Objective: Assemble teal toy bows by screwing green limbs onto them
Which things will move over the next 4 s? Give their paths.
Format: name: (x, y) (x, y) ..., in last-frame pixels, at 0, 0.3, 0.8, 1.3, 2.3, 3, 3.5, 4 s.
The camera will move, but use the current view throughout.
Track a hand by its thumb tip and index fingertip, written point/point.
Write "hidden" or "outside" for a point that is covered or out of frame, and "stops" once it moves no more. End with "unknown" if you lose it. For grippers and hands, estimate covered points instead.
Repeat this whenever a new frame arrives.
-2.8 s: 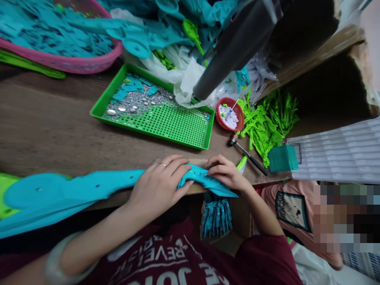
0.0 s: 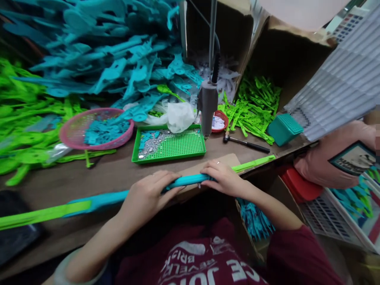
teal toy bow with green limbs: (169, 184) (181, 180) (189, 180) (189, 181) (188, 182) (167, 173) (164, 182) (181, 182)
left hand: (179, 187)/(179, 181) (190, 184)/(193, 180) (196, 174)/(199, 181) (200, 174)/(195, 179) (194, 176)/(195, 182) (171, 174)/(167, 169) (171, 198)/(164, 172) (67, 255)/(19, 270)
right hand: (202, 184)/(200, 176) (200, 182)/(201, 178) (205, 185)/(208, 177) (204, 184)/(207, 177) (204, 185)/(205, 177) (199, 173)/(197, 168) (196, 174)/(195, 172) (214, 181)/(211, 177)

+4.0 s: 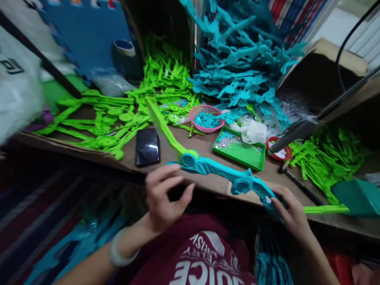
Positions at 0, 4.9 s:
left hand: (191, 179)/(182, 171) (224, 153)/(223, 166)
right hand: (271, 197)/(267, 192) (258, 173)/(259, 163)

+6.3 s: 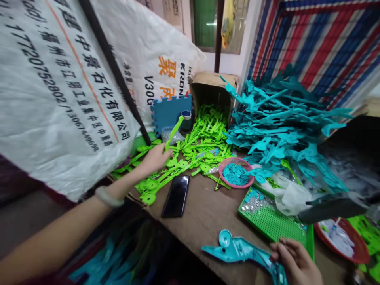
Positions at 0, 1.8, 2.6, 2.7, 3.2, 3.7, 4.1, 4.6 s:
teal bow half shell: (276, 269) (276, 272) (300, 281) stops
green bow limb with round end: (169, 142) (195, 162) (258, 247) (260, 249) (257, 259) (252, 238) (256, 245) (258, 250)
left hand: (174, 153)/(174, 154) (199, 147)/(204, 150) (259, 272)/(261, 253) (259, 279)/(264, 260) (253, 272)/(251, 255) (253, 251)/(251, 237) (260, 273)/(256, 258) outside/(259, 260)
right hand: (275, 240)/(272, 238) (277, 259)/(274, 255) (264, 270)/(266, 278) (258, 270)/(259, 275) (304, 227)/(307, 233) (328, 279)/(327, 274) (259, 265)/(262, 271) (258, 268)/(261, 276)

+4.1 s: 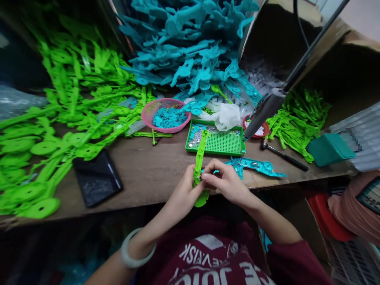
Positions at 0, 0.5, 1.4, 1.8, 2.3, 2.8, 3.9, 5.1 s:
green bow limb with round end: (199, 165) (202, 167) (205, 169) (203, 168) (201, 153) (200, 142) (213, 168) (216, 170)
thin purple cord: hidden hidden hidden hidden (213, 165) (204, 163) (222, 169) (223, 196)
left hand: (206, 179)/(204, 173) (208, 189)/(206, 172) (201, 175)/(206, 171) (203, 178)/(205, 174) (202, 161)/(205, 155) (201, 153)/(200, 147) (214, 178)/(216, 165) (214, 179)/(216, 171)
right hand: (202, 175)/(206, 177) (205, 177)/(208, 180) (208, 178)/(211, 181) (208, 179)/(210, 183) (227, 161)/(223, 166) (209, 166)/(211, 168) (234, 168)/(232, 171) (223, 170)/(217, 169)

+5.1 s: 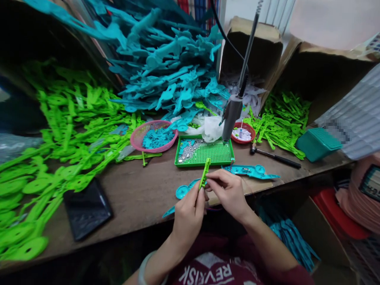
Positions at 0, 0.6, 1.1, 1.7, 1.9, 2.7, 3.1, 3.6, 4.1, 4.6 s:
teal bow half shell: (228, 172) (228, 172) (228, 172) (228, 172) (228, 172) (220, 173) (215, 171) (223, 174) (228, 175) (228, 175)
green bow limb with round end: (202, 182) (205, 185) (207, 188) (168, 166) (137, 174) (139, 194) (144, 188) (156, 188) (153, 188) (160, 186)
thin purple cord: (211, 207) (214, 215) (214, 219) (167, 186) (154, 178) (166, 200) (166, 189) (172, 193) (170, 188) (172, 189)
left hand: (201, 191)/(205, 182) (205, 194)/(213, 188) (205, 196)/(215, 190) (175, 182)/(178, 184) (153, 177)/(153, 179) (159, 203)/(158, 203) (159, 192)/(159, 200) (169, 190)/(168, 199) (166, 191)/(166, 197) (162, 196)/(152, 195)
right hand: (207, 180)/(202, 180) (213, 191)/(203, 186) (207, 187)/(213, 177) (162, 161)/(166, 158) (169, 184)/(168, 173) (209, 186)/(203, 169) (175, 193)/(173, 190) (189, 203)/(184, 191) (180, 187)/(180, 187) (181, 189)/(181, 193)

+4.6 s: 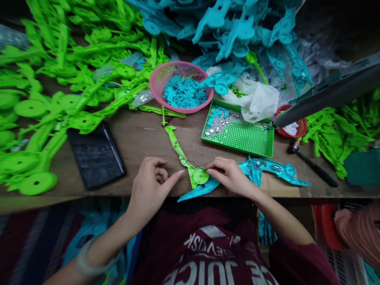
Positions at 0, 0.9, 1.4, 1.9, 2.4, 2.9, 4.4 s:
green bow limb with round end: (183, 158) (181, 159) (183, 159) (184, 159) (186, 162) (187, 163) (193, 167)
thin purple cord: (195, 166) (195, 171) (197, 172) (202, 174) (204, 176) (206, 180) hidden
left hand: (183, 171)/(171, 164) (188, 172)/(194, 167) (185, 177)/(189, 176) (193, 172)/(190, 176) (196, 182)/(200, 178) (201, 187)/(203, 183) (226, 188)/(221, 185)
right hand: (206, 171)/(205, 174) (205, 183)/(202, 186) (213, 177)/(210, 180) (214, 181)/(211, 181) (213, 180)/(214, 182) (211, 181)/(212, 183) (229, 173)/(224, 175)

